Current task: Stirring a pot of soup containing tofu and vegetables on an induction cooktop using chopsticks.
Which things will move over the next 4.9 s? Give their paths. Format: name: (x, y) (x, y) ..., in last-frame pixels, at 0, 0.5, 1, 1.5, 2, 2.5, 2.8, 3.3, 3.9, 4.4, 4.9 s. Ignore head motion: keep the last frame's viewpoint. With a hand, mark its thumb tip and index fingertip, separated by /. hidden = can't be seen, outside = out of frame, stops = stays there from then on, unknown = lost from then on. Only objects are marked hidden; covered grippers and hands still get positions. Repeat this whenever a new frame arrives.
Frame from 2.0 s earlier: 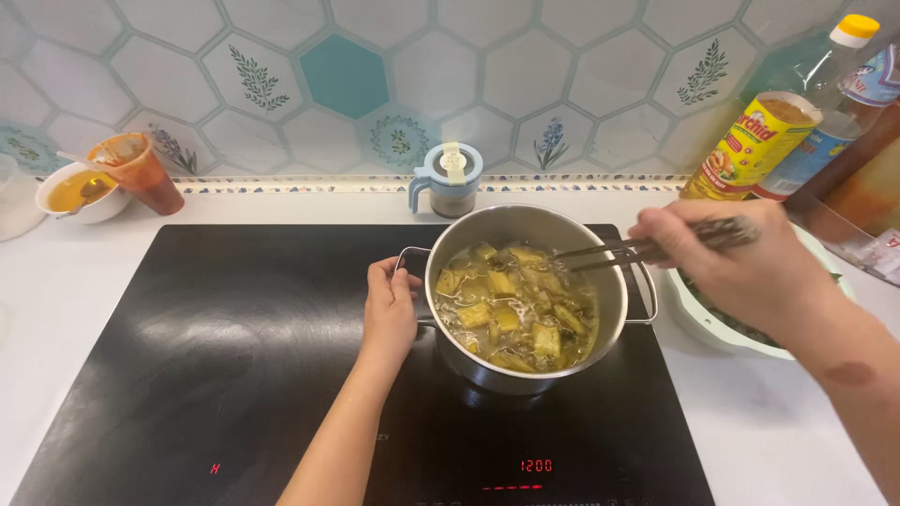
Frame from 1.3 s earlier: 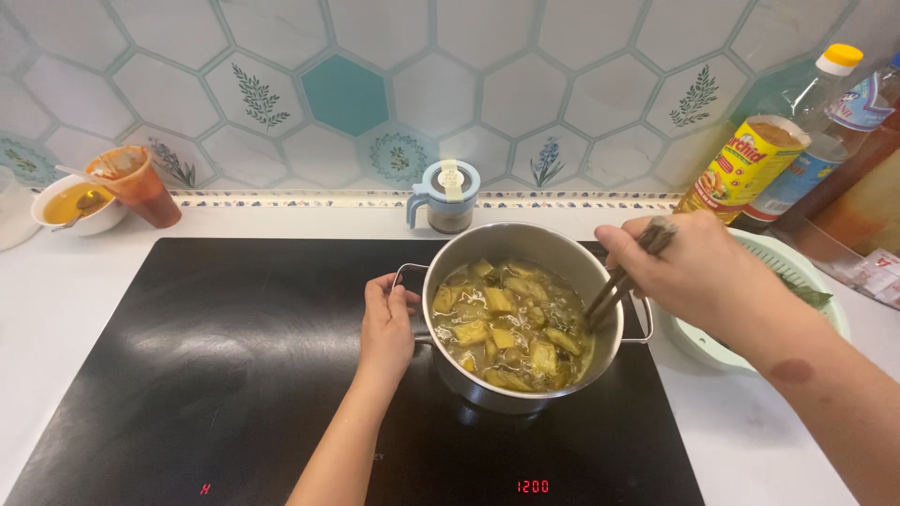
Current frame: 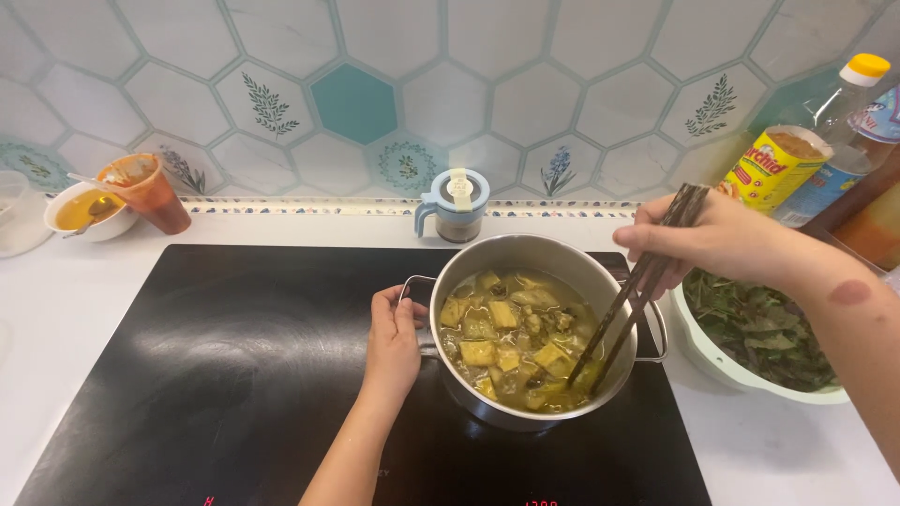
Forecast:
pair of long dark chopsticks: (638, 287) (561, 319) (548, 333) (562, 303) (543, 289) (554, 292) (602, 266) (607, 271) (630, 267) (649, 264) (645, 269)
right hand: (613, 241)/(634, 271) (559, 294)/(558, 303) (539, 311)/(538, 324) (577, 268)/(567, 288) (561, 283)/(555, 282) (548, 304)/(547, 295) (610, 246)/(606, 252) (620, 250)/(616, 261) (636, 241)/(633, 251) (638, 227)/(640, 250) (630, 234)/(636, 253)

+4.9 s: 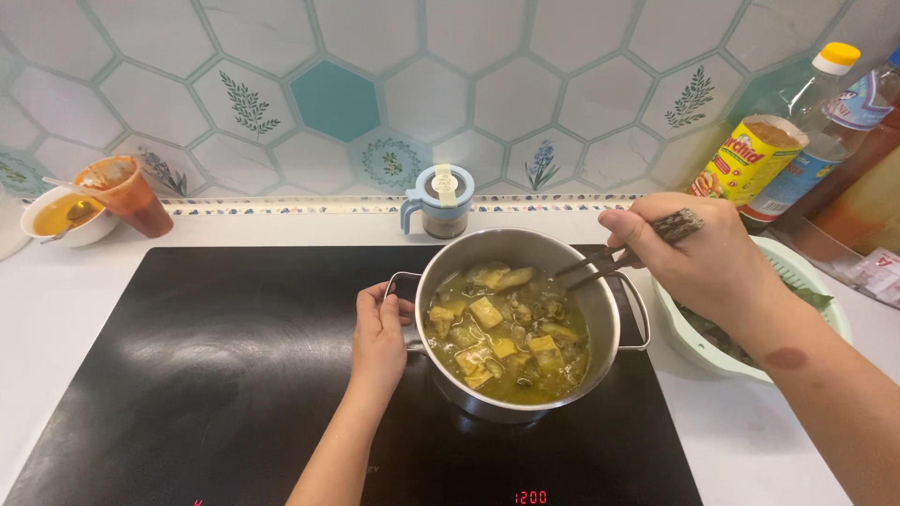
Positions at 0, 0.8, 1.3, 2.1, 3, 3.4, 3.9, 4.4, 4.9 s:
pair of long dark chopsticks: (624, 253) (615, 297) (597, 315) (572, 310) (525, 297) (529, 297) (543, 277) (586, 258) (580, 283)
right hand: (609, 219)/(616, 239) (593, 233)/(606, 279) (578, 286)/(602, 301) (566, 282)/(569, 298) (548, 299)/(536, 293) (547, 303)/(541, 298) (562, 280)/(553, 273) (605, 259)/(594, 255) (590, 300)/(589, 289)

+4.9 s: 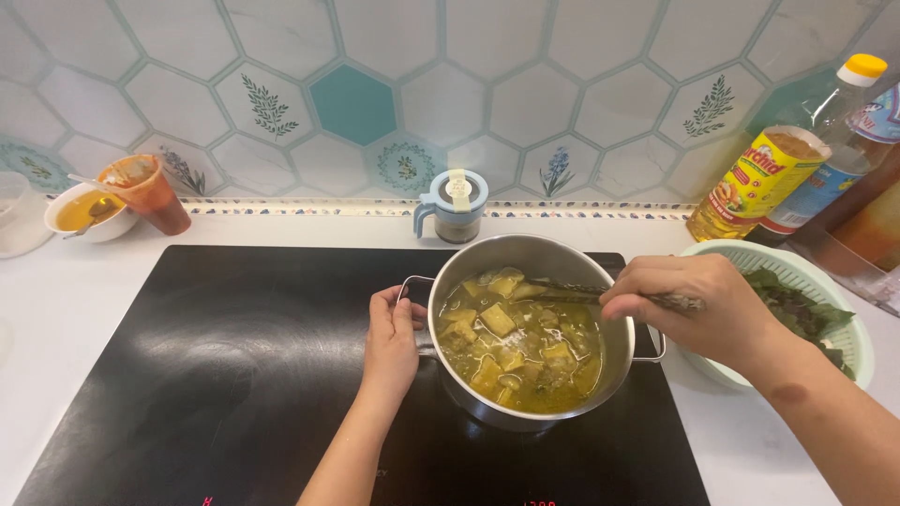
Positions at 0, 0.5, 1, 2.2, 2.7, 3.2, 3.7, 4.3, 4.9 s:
pair of long dark chopsticks: (599, 297) (616, 288) (579, 285) (607, 289) (560, 299) (564, 319) (602, 282) (616, 286) (616, 284)
right hand: (609, 314)/(608, 303) (634, 291)/(631, 287) (598, 293)/(589, 282) (633, 273)/(620, 273) (577, 308)/(564, 295) (572, 328)/(562, 312) (607, 284)/(603, 275) (594, 282)/(590, 276) (599, 274)/(596, 273)

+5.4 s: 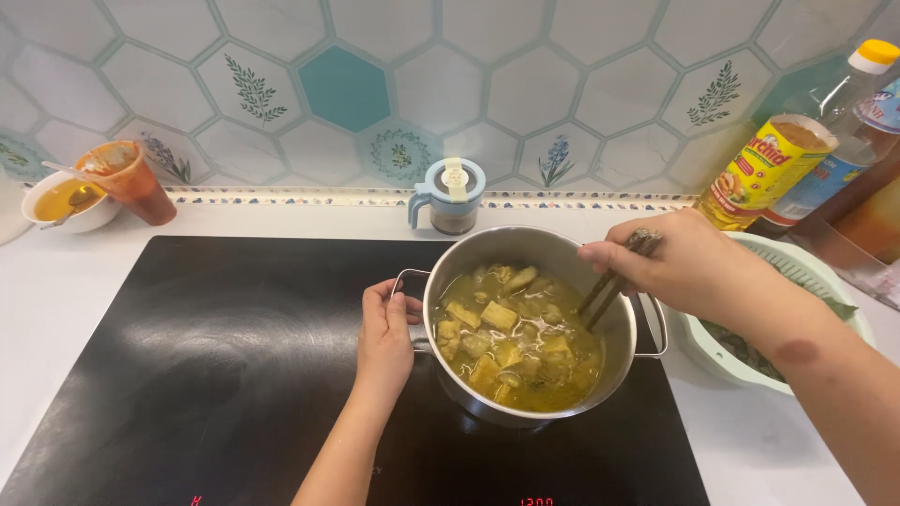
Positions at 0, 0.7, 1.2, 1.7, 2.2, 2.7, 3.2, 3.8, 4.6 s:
pair of long dark chopsticks: (619, 277) (584, 324) (607, 309) (583, 331) (588, 331) (586, 334) (626, 285) (628, 267) (570, 278)
right hand: (580, 252)/(599, 272) (577, 286)/(587, 302) (582, 262)/(609, 287) (564, 309)/(564, 319) (565, 305)/(568, 319) (575, 335)/(570, 327) (646, 265)/(639, 272) (650, 232)/(640, 251) (563, 285)/(568, 280)

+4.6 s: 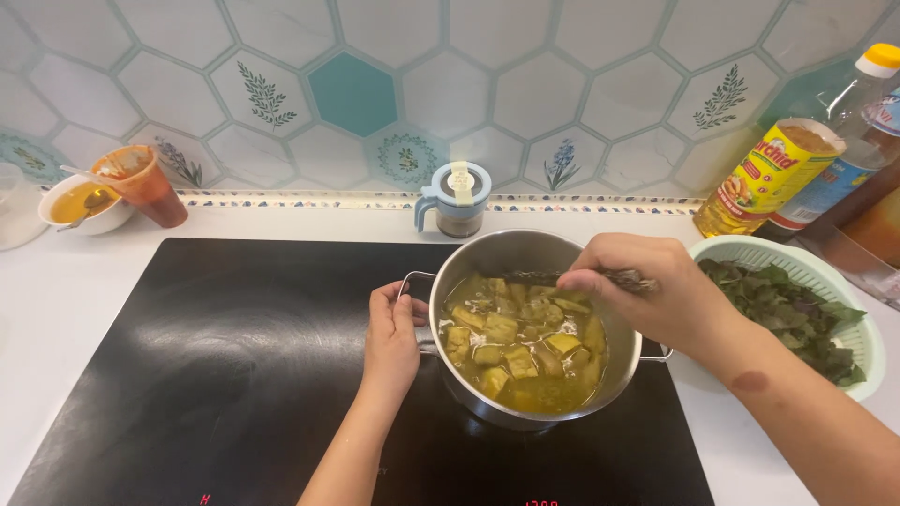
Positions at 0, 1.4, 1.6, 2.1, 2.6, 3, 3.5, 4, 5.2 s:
pair of long dark chopsticks: (577, 280) (595, 286) (621, 269) (620, 273) (618, 286) (628, 287) (607, 303) (672, 287) (672, 286)
right hand: (570, 287)/(575, 282) (603, 250)/(610, 265) (641, 225)/(631, 251) (641, 243)/(638, 259) (653, 251)/(641, 272) (658, 253)/(647, 278) (627, 269)/(622, 293) (681, 225)/(677, 258) (656, 228)/(669, 260)

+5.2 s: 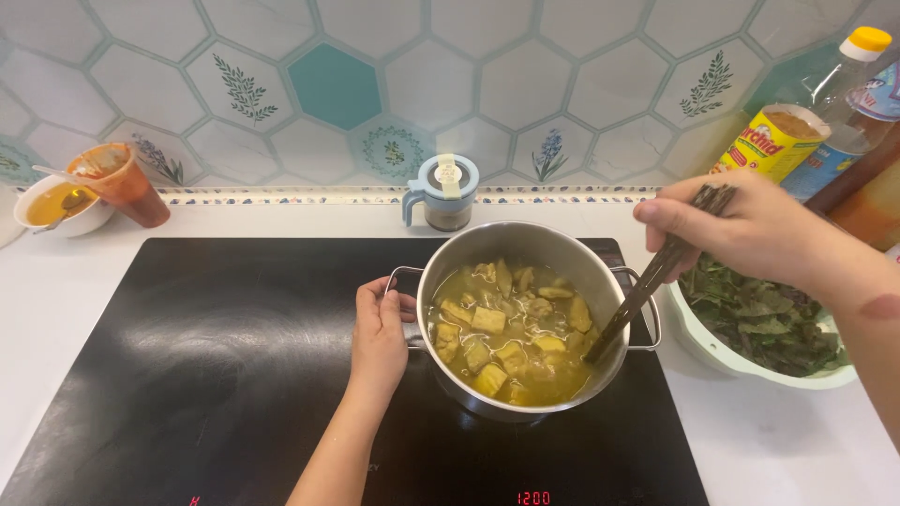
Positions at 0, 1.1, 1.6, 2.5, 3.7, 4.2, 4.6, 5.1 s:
pair of long dark chopsticks: (657, 274) (597, 253) (590, 245) (541, 281) (574, 280) (555, 323) (619, 302) (614, 303)
right hand: (640, 216)/(653, 248) (589, 241)/(589, 241) (588, 225)/(579, 228) (550, 285)/(545, 281) (598, 267)/(583, 271) (574, 309)/(566, 309) (641, 274)/(626, 288) (635, 291)/(629, 306)

